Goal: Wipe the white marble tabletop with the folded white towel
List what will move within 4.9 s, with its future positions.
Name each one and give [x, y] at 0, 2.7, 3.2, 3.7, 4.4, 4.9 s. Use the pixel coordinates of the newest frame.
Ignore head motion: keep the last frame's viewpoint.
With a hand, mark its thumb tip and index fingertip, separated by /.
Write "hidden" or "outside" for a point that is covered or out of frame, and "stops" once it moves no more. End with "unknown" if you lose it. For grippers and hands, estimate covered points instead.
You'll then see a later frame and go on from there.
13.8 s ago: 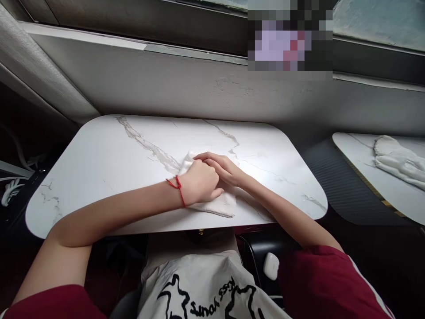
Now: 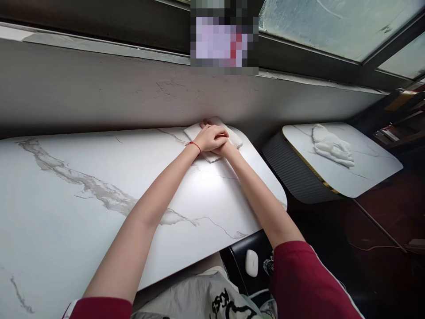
folded white towel: [213, 141] [176, 147] [176, 145] [166, 177] [136, 212] [100, 159]
left hand: [224, 139]/[227, 140] [192, 144]/[194, 145] [187, 143]/[192, 144] [184, 183]/[186, 178] [146, 215]/[154, 201] [97, 175]/[95, 150]

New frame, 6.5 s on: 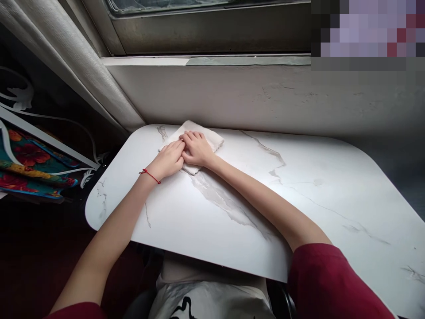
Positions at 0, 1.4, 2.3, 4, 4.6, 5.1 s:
folded white towel: [193, 147] [121, 214] [168, 137] [159, 217] [163, 197] [180, 168]
left hand: [180, 156]/[187, 152] [134, 217]/[120, 198] [170, 139]/[169, 128] [163, 229]/[157, 202] [169, 202]/[167, 177] [187, 174]/[188, 157]
right hand: [181, 152]/[179, 142] [135, 222]/[127, 209] [174, 146]/[172, 135] [136, 236]/[126, 220] [140, 206]/[134, 191] [166, 167]/[159, 163]

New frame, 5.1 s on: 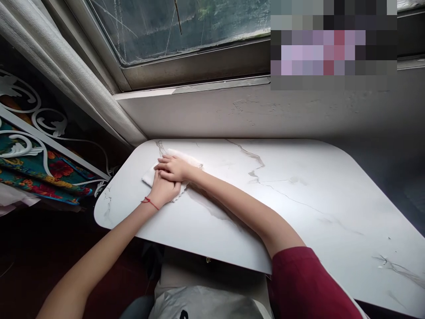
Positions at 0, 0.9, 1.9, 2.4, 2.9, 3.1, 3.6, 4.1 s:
folded white towel: [172, 174] [195, 151] [201, 168] [214, 212] [245, 171] [258, 156] [262, 151] [264, 154]
left hand: [178, 178]/[180, 164] [200, 154]/[201, 145] [206, 173]/[210, 159] [225, 231]/[235, 205] [256, 183]/[258, 165] [266, 163]/[268, 151] [268, 153]/[270, 142] [271, 161]/[275, 146]
right hand: [160, 173]/[155, 170] [186, 146]/[183, 147] [192, 162]/[190, 161] [207, 210]/[198, 198] [240, 165]/[232, 161] [253, 147]/[246, 146] [261, 137]/[253, 138] [262, 141]/[255, 143]

